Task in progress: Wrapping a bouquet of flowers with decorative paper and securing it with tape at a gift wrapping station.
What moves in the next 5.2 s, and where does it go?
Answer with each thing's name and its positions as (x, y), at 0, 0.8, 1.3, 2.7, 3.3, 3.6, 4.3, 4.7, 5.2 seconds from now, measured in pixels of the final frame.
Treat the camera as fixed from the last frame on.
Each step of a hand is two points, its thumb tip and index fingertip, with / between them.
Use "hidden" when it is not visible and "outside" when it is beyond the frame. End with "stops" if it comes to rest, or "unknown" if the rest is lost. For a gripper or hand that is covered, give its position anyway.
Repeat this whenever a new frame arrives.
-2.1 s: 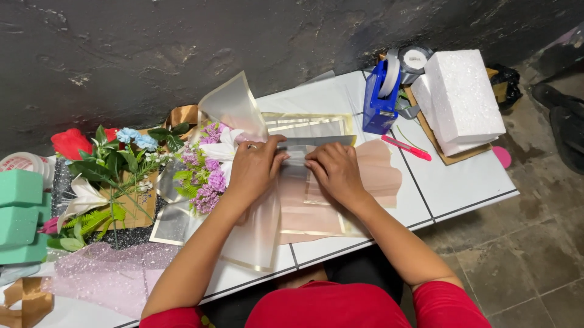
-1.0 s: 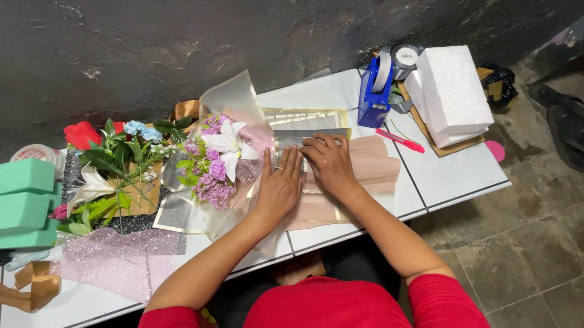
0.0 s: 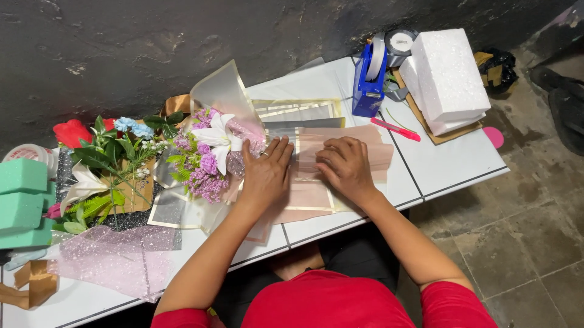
translucent gold-edged wrapping sheet: (308, 179) (310, 177) (311, 177) (312, 175) (316, 174) (315, 171) (315, 173) (317, 174) (320, 175)
left hand: (288, 166)/(292, 144) (291, 157)/(293, 147) (293, 151)/(294, 147) (289, 149)/(284, 151) (286, 150)/(283, 150) (287, 151)/(281, 151) (280, 149)/(284, 150) stops
right hand: (314, 165)/(317, 154) (305, 159)/(306, 155) (309, 155)/(313, 155) (326, 164)/(334, 148) (342, 156)/(350, 152) (345, 151)/(349, 149) (352, 152)/(362, 152) (352, 153)/(361, 144) (375, 86)/(375, 95)

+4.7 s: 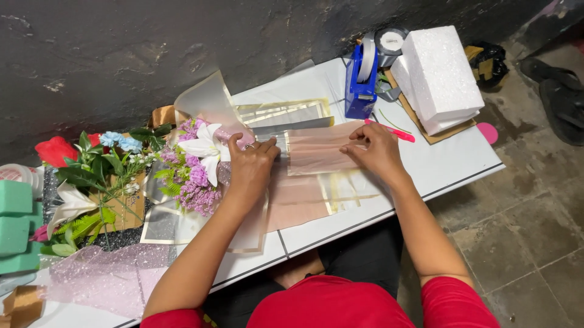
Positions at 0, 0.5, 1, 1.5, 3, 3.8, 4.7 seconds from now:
left hand: (272, 149)/(277, 153) (272, 148)/(277, 153) (272, 147)/(276, 154) (271, 149)/(276, 154) (273, 149)/(275, 154) (274, 149)/(275, 156) (257, 172)/(260, 162)
right hand: (345, 152)/(354, 142) (366, 82)/(367, 91) (362, 103)/(362, 110) (345, 123)/(343, 122) (285, 153)/(286, 148) (290, 154)/(287, 122) (288, 164)/(288, 150)

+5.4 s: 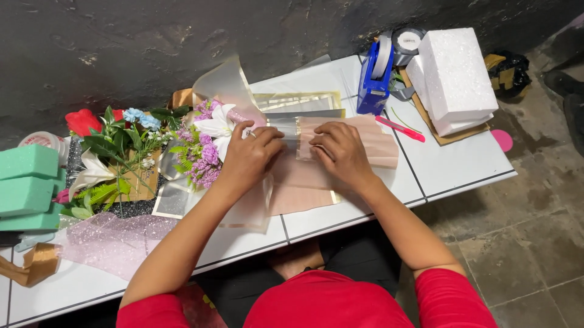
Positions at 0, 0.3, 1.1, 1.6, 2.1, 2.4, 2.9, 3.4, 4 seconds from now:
translucent gold-edged wrapping sheet: (308, 163) (310, 160) (305, 159) (304, 161) (308, 159) (307, 161) (305, 161) (315, 163) (321, 165)
left hand: (282, 148)/(282, 147) (281, 150)/(277, 152) (263, 170)/(266, 163) (279, 157)/(276, 148) (281, 149)/(281, 139) (276, 145)/(280, 138) (299, 199)/(295, 174) (272, 189)/(278, 170) (287, 187)/(290, 178)
right hand: (312, 148)/(312, 144) (316, 158)/(320, 151) (296, 153)/(293, 141) (307, 162)/(312, 147) (303, 157)/(310, 143) (293, 150)/(289, 110) (291, 149)/(285, 113) (294, 144)/(290, 109) (301, 140)/(290, 137)

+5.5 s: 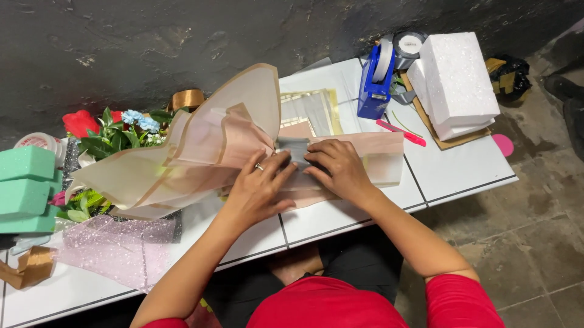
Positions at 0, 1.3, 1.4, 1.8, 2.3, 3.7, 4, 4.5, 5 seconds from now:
bouquet wrapped in pink and translucent paper: (237, 149) (235, 155) (234, 154) (234, 155) (235, 153) (240, 144) (241, 142) (236, 142) (235, 137)
translucent gold-edged wrapping sheet: (324, 171) (322, 175) (321, 175) (319, 180) (320, 179) (334, 174) (335, 172) (321, 164) (326, 159)
left hand: (292, 205)/(293, 164) (285, 153)/(287, 154) (284, 151)/(289, 151) (286, 155)/(285, 159) (294, 159)/(286, 159) (275, 160)/(282, 155) (275, 158)/(280, 154) (273, 151)/(277, 151) (271, 152)/(276, 150)
right hand: (305, 169)/(306, 159) (312, 154)/(315, 156) (311, 155)/(316, 156) (308, 161)/(313, 158) (310, 160)/(316, 160) (288, 184)/(281, 170) (289, 188)/(283, 174) (312, 168)/(319, 141) (291, 166)/(287, 143)

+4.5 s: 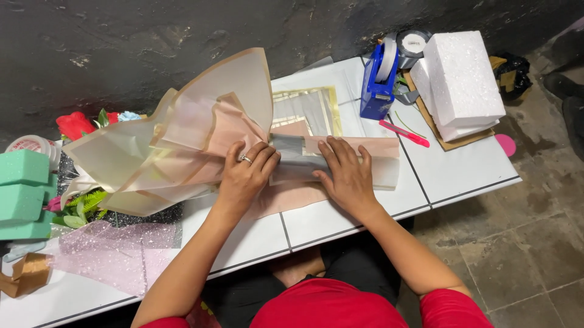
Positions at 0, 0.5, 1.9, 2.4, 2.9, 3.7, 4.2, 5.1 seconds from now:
bouquet wrapped in pink and translucent paper: (234, 146) (232, 141) (229, 129) stops
translucent gold-edged wrapping sheet: (321, 168) (327, 162) (327, 142) stops
left hand: (272, 155)/(276, 155) (270, 156)/(275, 154) (274, 152)/(278, 137) (274, 152)/(277, 136) (275, 153)/(278, 136) (275, 164)/(279, 138) (276, 171)/(281, 139) (280, 166)/(282, 139)
right hand: (313, 171)/(319, 143) (290, 170)/(286, 146) (390, 87)/(396, 91) (392, 91)/(392, 95) (391, 104)/(389, 108) (392, 104)/(391, 105) (391, 104)/(390, 106) (390, 106)/(388, 109)

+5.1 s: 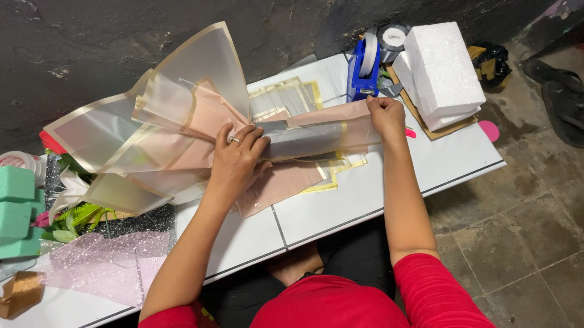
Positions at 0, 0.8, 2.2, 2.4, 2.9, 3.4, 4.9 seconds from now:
bouquet wrapped in pink and translucent paper: (216, 134) (214, 136) (210, 154) (211, 152) (209, 150) (207, 146) (203, 142)
translucent gold-edged wrapping sheet: (315, 139) (313, 141) (301, 162) (301, 162) (301, 160) (300, 155) (301, 145)
left hand: (267, 166)/(267, 139) (266, 155)/(264, 142) (265, 155)/(262, 138) (260, 149)/(260, 140) (255, 149)/(257, 141) (253, 159)/(256, 158) (254, 148)/(254, 149)
right hand: (370, 100)/(369, 104) (386, 93)/(388, 97) (288, 153)/(283, 114) (287, 149)/(283, 114) (278, 160)/(276, 125) (276, 161)/(278, 136) (268, 173)/(283, 173)

